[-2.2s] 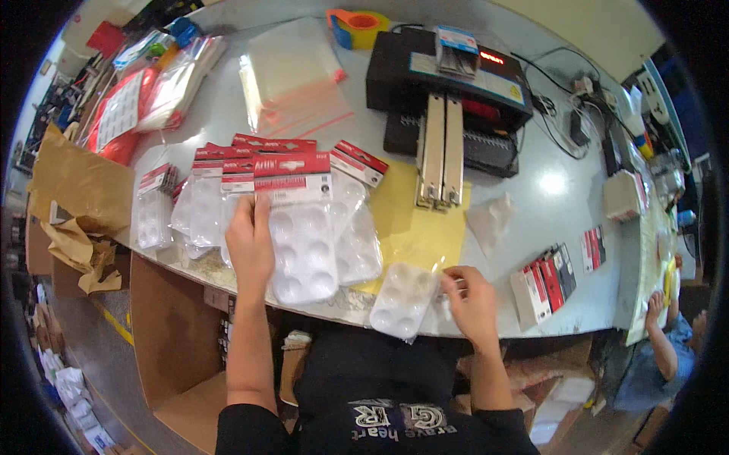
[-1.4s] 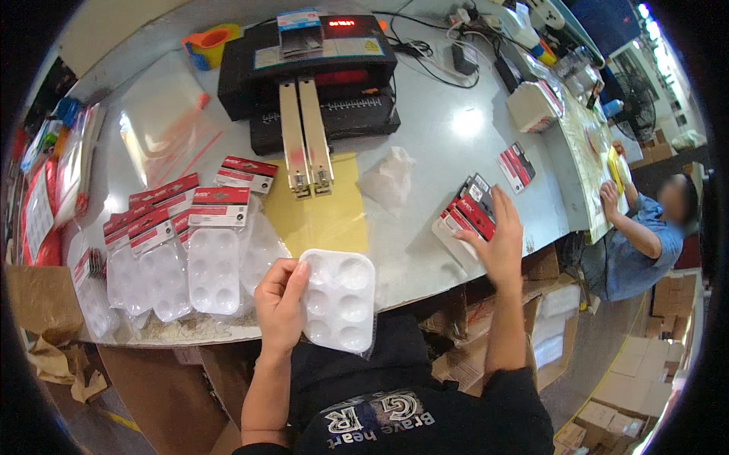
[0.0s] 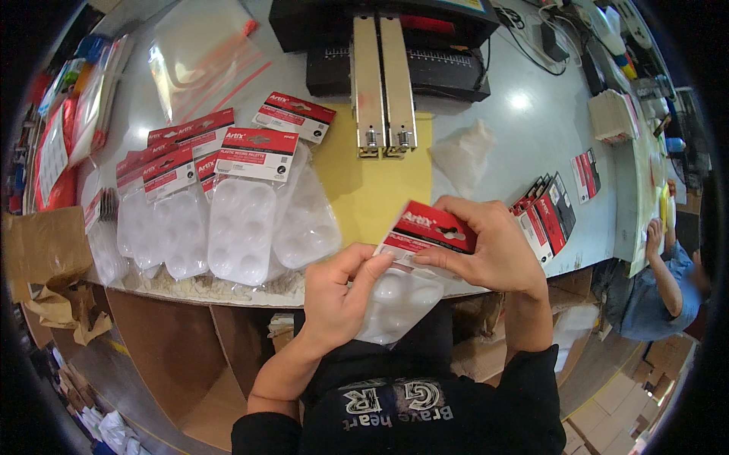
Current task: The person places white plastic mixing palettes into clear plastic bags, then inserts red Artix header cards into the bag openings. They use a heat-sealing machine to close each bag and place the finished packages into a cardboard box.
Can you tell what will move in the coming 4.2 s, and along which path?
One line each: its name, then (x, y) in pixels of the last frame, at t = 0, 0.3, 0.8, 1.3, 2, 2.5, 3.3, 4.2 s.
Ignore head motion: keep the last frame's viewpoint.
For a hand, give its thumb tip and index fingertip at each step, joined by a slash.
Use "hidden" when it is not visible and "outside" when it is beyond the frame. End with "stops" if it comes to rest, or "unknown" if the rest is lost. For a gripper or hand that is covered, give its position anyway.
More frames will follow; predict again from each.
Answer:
white palette in clear bag: (396, 300) (376, 286) (370, 273) (370, 277) (373, 271) (374, 225) (260, 199) hidden
red Artix header card: (427, 237) (389, 210) (369, 187) (369, 193) (371, 188) (364, 142) (246, 123) hidden
stack of packaged palettes: hidden hidden hidden hidden hidden hidden (288, 187) (292, 146)
left hand: (384, 258)/(386, 258) (337, 230)/(348, 231) (326, 203)/(336, 210) (326, 211)/(334, 219) (330, 208)/(343, 218) (328, 159)/(337, 176) (264, 218)/(231, 199) (293, 208)/(234, 177)
right hand: (419, 258)/(431, 228) (435, 243)/(432, 244) (417, 210)/(410, 215) (417, 214)/(411, 219) (420, 210)/(417, 217) (416, 164)/(410, 172) (304, 164)/(335, 164) (303, 223)/(320, 170)

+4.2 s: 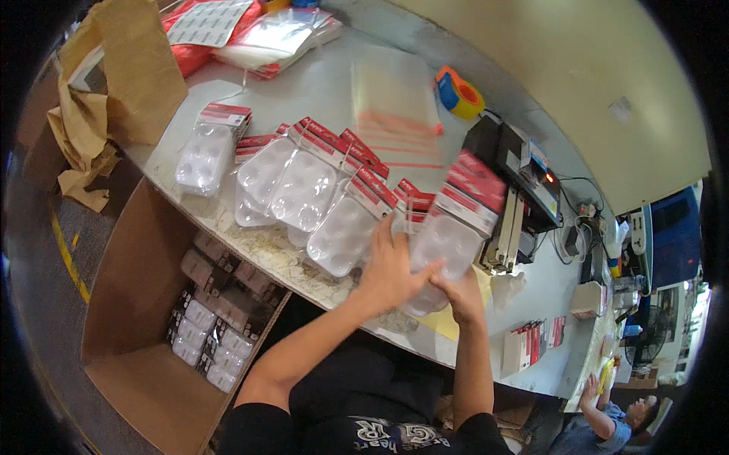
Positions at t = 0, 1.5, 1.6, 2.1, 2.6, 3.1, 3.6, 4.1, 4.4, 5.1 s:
stack of packaged palettes: (453, 233) (439, 260) (428, 256) (419, 263) (422, 265) (443, 259) (440, 264) (441, 265) (425, 273) (410, 236)
small bunch of packaged palettes: (304, 182) (304, 182) (304, 182) (304, 182) (304, 182) (312, 177) (321, 165) (395, 245) hidden hidden
left hand: (438, 267)/(403, 221) (394, 335)/(386, 211) (392, 326)/(381, 213) (386, 325)/(396, 227) (403, 321)/(396, 240) (324, 201)/(281, 149) (324, 192)/(295, 181) (372, 266)/(361, 232) (387, 272)/(370, 233) (385, 261)/(357, 207)
right hand: (427, 279)/(439, 254) (419, 333)/(424, 276) (413, 334)/(422, 270) (403, 323)/(414, 269) (396, 316)/(409, 266) (416, 307)/(434, 268) (413, 311)/(430, 271) (416, 313)/(435, 275) (428, 334)/(430, 291) (396, 296)/(399, 254)

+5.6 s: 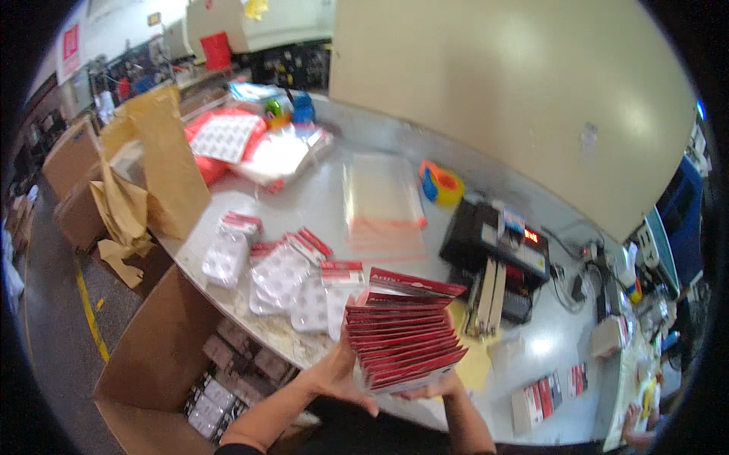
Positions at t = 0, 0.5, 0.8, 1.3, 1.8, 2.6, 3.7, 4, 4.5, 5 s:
stack of packaged palettes: (403, 333) (408, 351) (383, 342) (353, 408) (349, 409) (357, 405) (358, 394) (333, 385) (281, 381) (291, 374)
large clear bag with red strip: hidden hidden hidden hidden hidden hidden hidden hidden (382, 233) (387, 301)
left hand: (369, 417)/(357, 312) (389, 405)/(404, 356) (386, 406)/(400, 372) (326, 426)/(354, 399) (319, 424)/(350, 402) (314, 427)/(353, 400) (331, 433)/(352, 393) (334, 434)/(332, 398) (320, 421)/(317, 392) (317, 417)/(316, 385)
right hand: (400, 397)/(419, 328) (399, 404)/(401, 360) (388, 400)/(429, 335) (393, 426)/(401, 409) (389, 428)/(405, 397) (381, 439)/(388, 424) (366, 441)/(355, 421) (350, 436)/(327, 407) (325, 298)/(343, 269) (406, 337)/(405, 321)

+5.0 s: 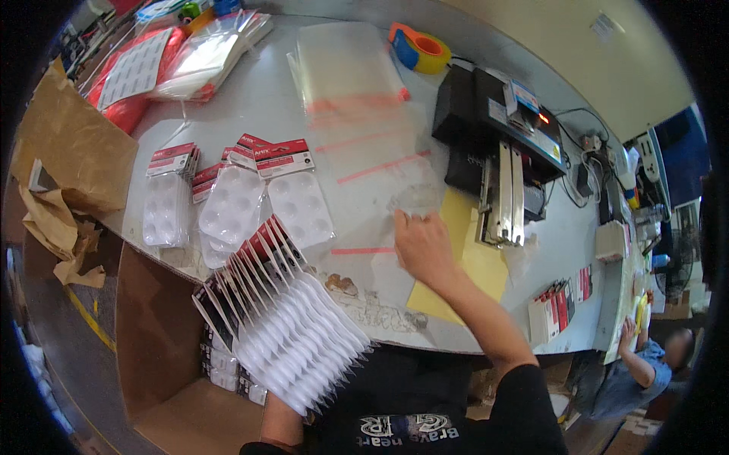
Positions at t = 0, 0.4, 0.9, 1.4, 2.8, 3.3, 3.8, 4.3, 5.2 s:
stack of packaged palettes: (285, 318) (276, 339) (281, 338) (307, 333) (400, 377) (394, 373) (393, 370) (382, 367) (378, 376)
large clear bag with red strip: (376, 205) (377, 206) (377, 222) (384, 252) (379, 277) (389, 286) (394, 279) (394, 295) (361, 320)
left hand: (327, 364)/(315, 319) (310, 370)/(299, 316) (300, 383)/(288, 328) (314, 404)/(311, 338) (392, 427)/(342, 344) (398, 419)/(366, 349) (398, 409)/(374, 356) (382, 400)/(359, 355) (383, 385)/(340, 345)
right hand: (406, 245)/(401, 223) (397, 216)/(401, 215) (396, 254)/(394, 249) (377, 279)/(379, 276) (417, 323)/(416, 317) (414, 332)/(413, 321) (394, 362)/(396, 345) (433, 325)/(434, 316) (412, 393)/(408, 374)

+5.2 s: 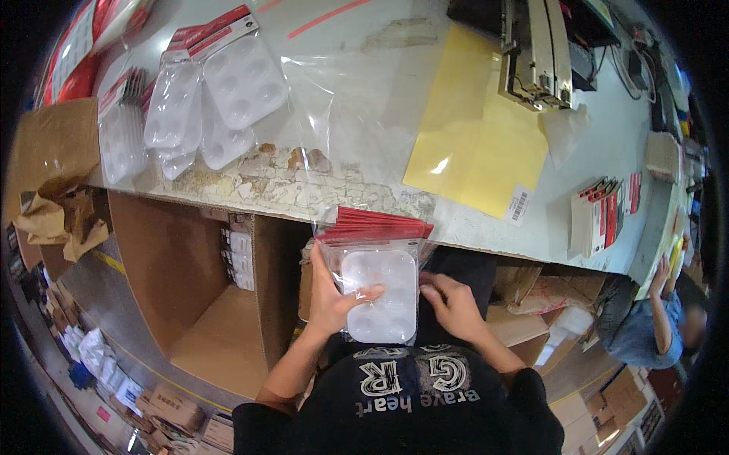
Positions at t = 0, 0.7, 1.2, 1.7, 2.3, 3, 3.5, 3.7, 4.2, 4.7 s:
stack of packaged palettes: (376, 276) (385, 284) (493, 221) (509, 204) (472, 189) (428, 127) (371, 126) (374, 129) (400, 134) (400, 134)
large clear bag with red strip: (347, 205) (354, 254) (608, 172) (618, 158) (590, 132) (476, 66) (369, 97) (368, 120) (389, 147) (407, 157)
left hand: (379, 290)/(333, 237) (385, 336)/(344, 275) (448, 313)/(371, 197) (432, 308)/(362, 153) (412, 309)/(314, 174) (358, 253)/(308, 158) (347, 232)/(300, 169) (341, 216)/(313, 167) (363, 271)/(318, 244) (350, 259)/(346, 256)
right hand: (422, 295)/(421, 270) (387, 326)/(393, 253) (484, 292)/(461, 190) (485, 282)/(467, 178) (481, 271)/(459, 173) (391, 228)/(374, 184) (362, 220)/(361, 157) (358, 195)/(360, 142) (462, 260)/(502, 237) (384, 286)/(384, 280)

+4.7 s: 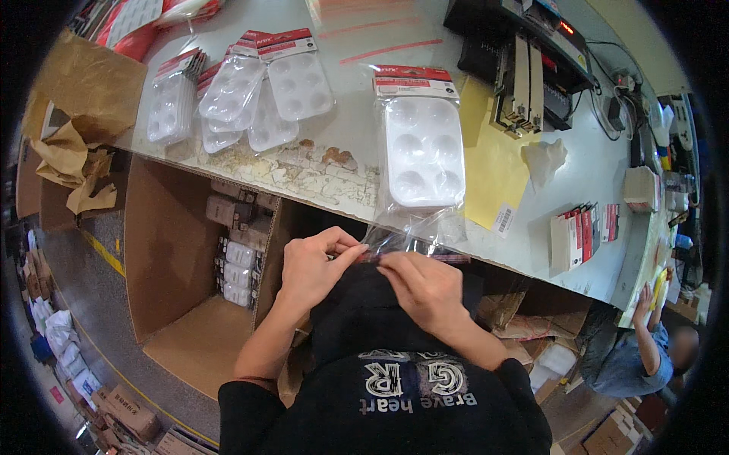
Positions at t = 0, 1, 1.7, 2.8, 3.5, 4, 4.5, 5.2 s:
stack of packaged palettes: (420, 140) (420, 140) (420, 140) (394, 302) (389, 257) (371, 118) (366, 122) (366, 122)
large clear bag with red strip: (419, 163) (415, 164) (412, 165) (394, 302) (389, 257) (377, 120) (373, 129) (373, 129)
yellow backing sheet: (492, 165) (492, 165) (492, 165) (492, 165) (492, 165) (497, 165) (475, 185) (479, 184)
white barcode sticker: (503, 221) (503, 221) (503, 221) (503, 221) (503, 221) (492, 240) (479, 259) (477, 265)
left hand: (360, 248)/(356, 247) (349, 246)/(345, 246) (357, 249)/(393, 262) (304, 283)/(309, 293) (382, 326)/(353, 243) (430, 145)/(428, 146) (453, 259)/(452, 262) (463, 255)/(460, 249)
right hand: (388, 272)/(391, 264) (359, 262)/(366, 243) (538, 316)/(539, 313) (474, 279)/(464, 281) (419, 288)/(417, 254) (492, 214)/(497, 193) (488, 246)/(491, 235) (480, 250)/(480, 239)

